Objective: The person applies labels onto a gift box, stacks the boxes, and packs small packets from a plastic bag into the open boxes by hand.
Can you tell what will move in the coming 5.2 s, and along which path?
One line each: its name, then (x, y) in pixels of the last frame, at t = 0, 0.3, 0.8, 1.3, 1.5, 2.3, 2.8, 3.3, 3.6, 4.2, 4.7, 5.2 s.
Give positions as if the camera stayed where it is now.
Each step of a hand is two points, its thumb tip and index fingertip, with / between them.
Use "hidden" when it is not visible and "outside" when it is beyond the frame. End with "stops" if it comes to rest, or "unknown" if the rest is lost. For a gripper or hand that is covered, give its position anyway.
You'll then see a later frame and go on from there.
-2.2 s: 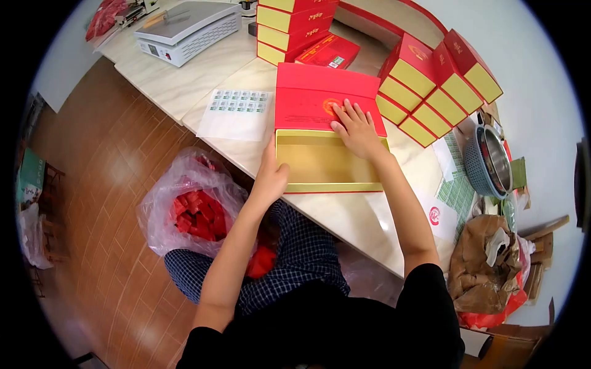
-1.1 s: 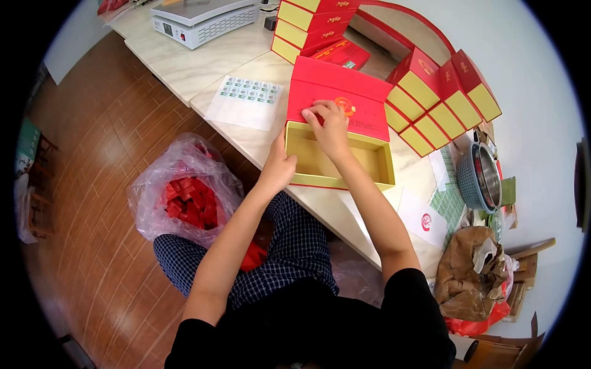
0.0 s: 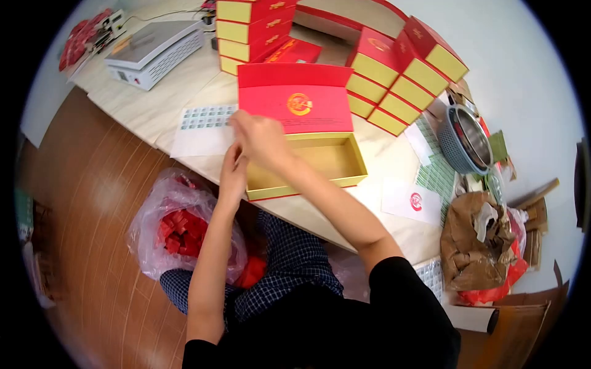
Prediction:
open red and gold gift box: (299, 135) (288, 124) stops
clear plastic bag of red packets: (183, 226) (183, 226) (172, 247) (188, 233) (184, 234) (174, 244) (179, 243) stops
left hand: (245, 155)/(242, 140) (200, 187)/(196, 173) (173, 301)/(162, 302) (179, 277)/(169, 286) (169, 257)/(153, 265) (141, 245)/(139, 246) (144, 243)/(149, 244) (151, 247)/(152, 247) (150, 246)/(152, 250) (146, 244)/(151, 250) (148, 246)/(155, 248) (149, 242)/(158, 245)
right hand: (237, 140)/(237, 133) (184, 253)/(183, 237) (203, 267)/(198, 261) (227, 260)/(212, 247) (233, 255)/(226, 251) (189, 253)/(195, 247) (183, 234)/(186, 232) (184, 236)/(182, 227) (190, 244)/(187, 236) (170, 232)/(171, 228) (169, 231)/(173, 232) (162, 239)/(160, 237)

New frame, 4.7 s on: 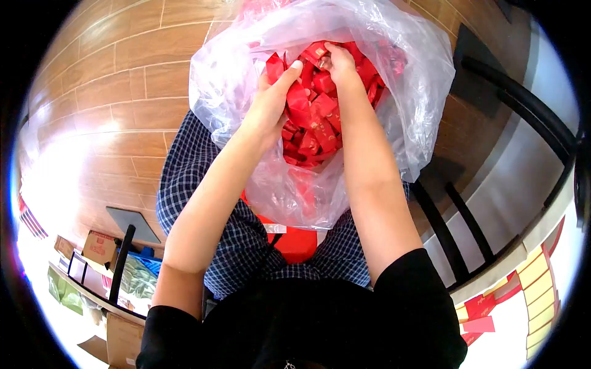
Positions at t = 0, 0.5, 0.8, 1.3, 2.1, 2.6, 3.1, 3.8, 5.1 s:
bunch of red foil packets: (287, 85) (311, 96) (310, 91) (320, 101) (317, 100) (305, 88) (362, 179) outside (421, 346)
left hand: (296, 64)/(294, 70) (315, 78)/(306, 77) (329, 94)/(306, 71) (339, 121)/(314, 71) (336, 115)/(302, 72) (322, 86)/(284, 65) (375, 146)/(373, 135) outside/(436, 366) (443, 336)/(447, 332)
right hand: (323, 42)/(323, 46) (332, 105)/(334, 91) (343, 120)/(340, 91) (322, 105)/(336, 65) (351, 63)/(344, 57) (329, 52)/(349, 37) (373, 200)/(393, 194) outside/(434, 368) (435, 337)/(441, 331)

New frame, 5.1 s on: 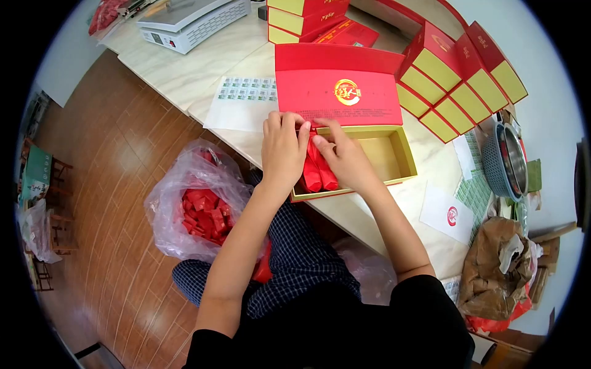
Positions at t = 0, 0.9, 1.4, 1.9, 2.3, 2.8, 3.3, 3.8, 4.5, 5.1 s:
bunch of red foil packets: hidden hidden hidden hidden (179, 208) (159, 230) (165, 230) (167, 226) (168, 227) (163, 223)
left hand: (310, 127)/(298, 126) (304, 175)/(287, 149) (158, 227)/(159, 220) (155, 216)/(159, 211) (167, 214)/(178, 215) (161, 220)/(161, 228) (163, 220)/(167, 226) (164, 217)/(169, 225) (160, 218)/(167, 223) (160, 214)/(162, 223)
right hand: (317, 139)/(321, 130) (310, 148)/(324, 138) (198, 213)/(196, 209) (224, 217)/(228, 209) (185, 208)/(186, 206) (201, 223)/(202, 214) (199, 206)/(200, 209) (189, 208)/(195, 207) (196, 209)/(197, 207) (203, 205)/(204, 202)

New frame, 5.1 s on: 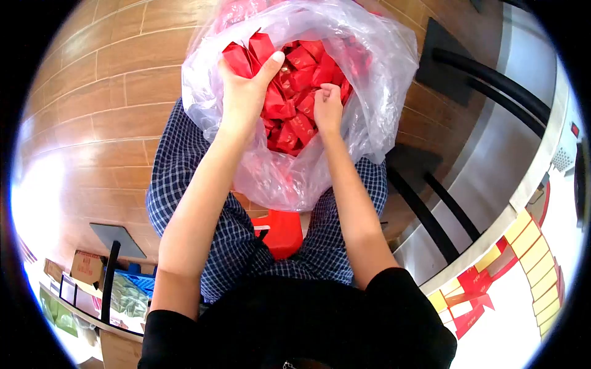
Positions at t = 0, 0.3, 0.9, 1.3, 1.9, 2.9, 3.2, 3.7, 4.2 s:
bunch of red foil packets: (259, 68) (256, 67) (295, 68) (342, 199) (430, 347) (428, 317) (427, 318) (427, 316) (424, 313)
left hand: (284, 58)/(250, 52) (276, 53)/(246, 52) (320, 53)/(299, 48) (374, 220)/(364, 169) (432, 352)/(451, 339) (444, 320)/(446, 310) (443, 319)/(444, 311) (442, 318)/(446, 311) (441, 313)/(444, 310)
right hand: (318, 93)/(322, 88) (290, 82)/(314, 64) (343, 109)/(339, 100) (383, 193)/(374, 177) (438, 350)/(451, 340) (445, 316)/(446, 305) (443, 317)/(444, 306) (440, 312)/(443, 305) (440, 309)/(441, 303)

